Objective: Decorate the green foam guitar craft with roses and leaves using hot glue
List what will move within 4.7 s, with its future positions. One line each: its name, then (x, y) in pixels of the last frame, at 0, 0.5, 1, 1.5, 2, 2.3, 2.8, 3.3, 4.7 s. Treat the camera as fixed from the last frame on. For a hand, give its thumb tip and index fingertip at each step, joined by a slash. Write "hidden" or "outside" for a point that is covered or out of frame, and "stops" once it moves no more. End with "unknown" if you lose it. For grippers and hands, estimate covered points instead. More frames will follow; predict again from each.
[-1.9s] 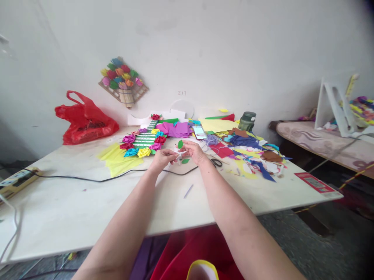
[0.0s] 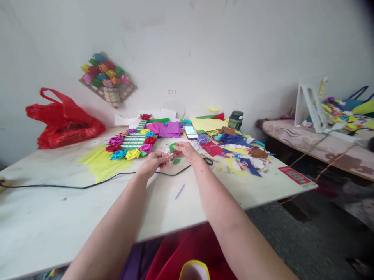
green leaf on a thin stem: (173, 147) (174, 147) (177, 145) (182, 144) (181, 145) (182, 147) stops
left hand: (171, 158)/(168, 161) (171, 159)/(170, 161) (177, 153)/(174, 154) (183, 152)/(180, 152) (184, 152)/(180, 153) (185, 153)/(181, 154) (183, 154)/(180, 155) stops
right hand: (172, 147)/(172, 149) (173, 148)/(173, 149) (177, 145)/(176, 147) (180, 145)/(181, 146) (180, 146)/(182, 147) (180, 146)/(182, 148) (180, 146)/(182, 149) stops

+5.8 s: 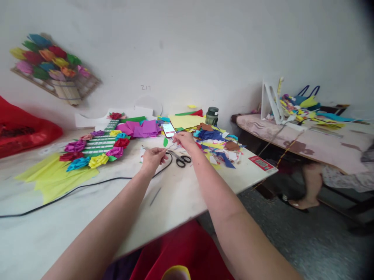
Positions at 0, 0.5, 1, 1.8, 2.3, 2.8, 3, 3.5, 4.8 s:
green leaf on a thin stem: (165, 142) (173, 143) (172, 144) (171, 144) (171, 143) (170, 143) (172, 142) (169, 137) (174, 133)
thin purple paper strip: hidden hidden hidden (206, 144) (204, 132) (205, 140) (204, 140) (192, 134) (181, 138)
red paper piece: (190, 146) (190, 146) (191, 146) (195, 141) (197, 137) (193, 143) stops
left hand: (169, 149)/(167, 152) (175, 150)/(173, 153) (174, 151)/(173, 154) (175, 151)/(172, 154) (174, 150)/(172, 153) (174, 150)/(172, 153) (175, 149)/(172, 152) (172, 144)/(171, 147) (178, 140)/(176, 141)
right hand: (174, 134)/(173, 139) (201, 148)/(199, 147) (203, 148)/(203, 146) (204, 135)/(203, 135) (205, 133)/(204, 128) (206, 132)/(207, 128) (204, 128)/(204, 125) (193, 137)/(188, 125) (184, 138)/(182, 134)

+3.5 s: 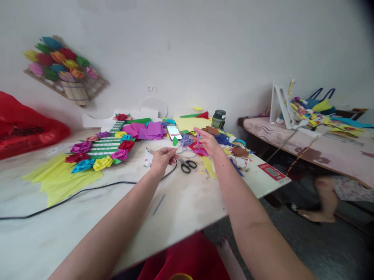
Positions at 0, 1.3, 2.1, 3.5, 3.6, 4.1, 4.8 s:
green leaf on a thin stem: (175, 142) (180, 137) (182, 138) (190, 141) (192, 141) (188, 142) (182, 144)
thin purple paper strip: (198, 138) (187, 142) (187, 145) (195, 148) (196, 149) (203, 146) (204, 144)
left hand: (178, 149)/(176, 152) (184, 145)/(182, 146) (184, 146)/(181, 147) (192, 149)/(189, 150) (192, 150)/(190, 150) (184, 148)/(182, 150) (180, 151)/(177, 153)
right hand: (199, 142)/(194, 128) (190, 143)/(188, 138) (190, 141)/(188, 141) (194, 138)/(192, 136) (194, 138)/(193, 136) (204, 135)/(204, 135) (203, 133)/(202, 133)

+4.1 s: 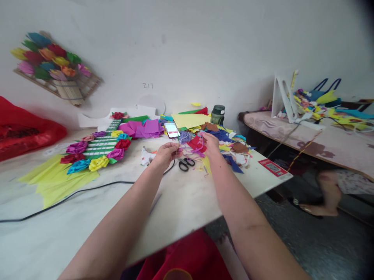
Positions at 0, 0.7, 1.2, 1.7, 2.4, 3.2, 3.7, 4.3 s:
green leaf on a thin stem: (184, 140) (178, 142) (158, 144) (143, 147) (145, 148) (147, 153) (143, 153) (133, 152)
thin purple paper strip: (200, 143) (200, 141) (167, 155) (130, 171) (145, 183) (135, 191) (125, 197) (112, 203)
left hand: (181, 145)/(179, 147) (176, 149)/(173, 151) (160, 152)/(159, 154) (147, 154)/(144, 158) (146, 154)/(144, 157) (146, 161)/(143, 164) (141, 162)/(139, 164) (131, 160)/(131, 162)
right hand: (202, 132)/(202, 132) (201, 130)/(199, 130) (180, 145)/(178, 144) (158, 157)/(153, 157) (147, 159)/(156, 161) (150, 172)/(156, 174) (149, 173)/(153, 172) (149, 171)/(157, 171)

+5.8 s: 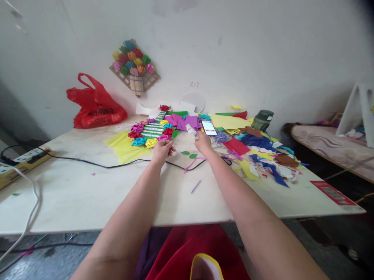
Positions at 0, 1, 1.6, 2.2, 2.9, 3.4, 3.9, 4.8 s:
white hot glue gun: (192, 131) (210, 118) (201, 136) (199, 140) stops
white patterned paper scrap: hidden (216, 126) (194, 136) stops
right hand: (197, 139)/(195, 134) (206, 126)/(207, 126) (199, 139)/(198, 145) (194, 143)/(196, 149) (192, 144)/(197, 149) stops

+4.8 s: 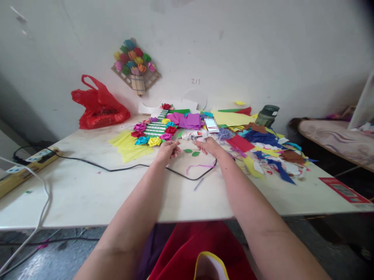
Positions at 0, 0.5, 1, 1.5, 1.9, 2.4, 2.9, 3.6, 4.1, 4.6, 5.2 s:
green leaf on a thin stem: hidden hidden (174, 130) (175, 130) (176, 131) (178, 130) (184, 134) (186, 136) stops
white hot glue gun: (200, 138) (203, 137) (192, 139) (186, 140) (189, 141) (189, 141) (189, 141) (189, 141) (189, 141) hidden hidden
thin purple paper strip: (195, 166) (195, 166) (195, 166) (195, 166) (189, 166) (196, 158) (198, 153) (198, 151) (195, 148) (190, 145) (189, 145)
white patterned paper scrap: (193, 135) (193, 135) (184, 141) (178, 147) (178, 147) hidden hidden hidden hidden hidden hidden
left hand: (180, 141)/(178, 145) (178, 141)/(176, 144) (173, 136)/(172, 139) (176, 138)/(175, 141) (177, 140)/(175, 142) (178, 140)/(176, 142) (184, 143)/(180, 145) (186, 145)/(183, 148) stops
right hand: (193, 143)/(200, 148) (196, 141)/(201, 145) (193, 146)/(191, 142) (189, 145)/(187, 142) (191, 166)/(187, 165) (191, 158)/(189, 157) (194, 150)/(194, 148) (190, 148)/(193, 150) (189, 144)/(194, 147) (187, 142)/(191, 144) (187, 141)/(190, 144)

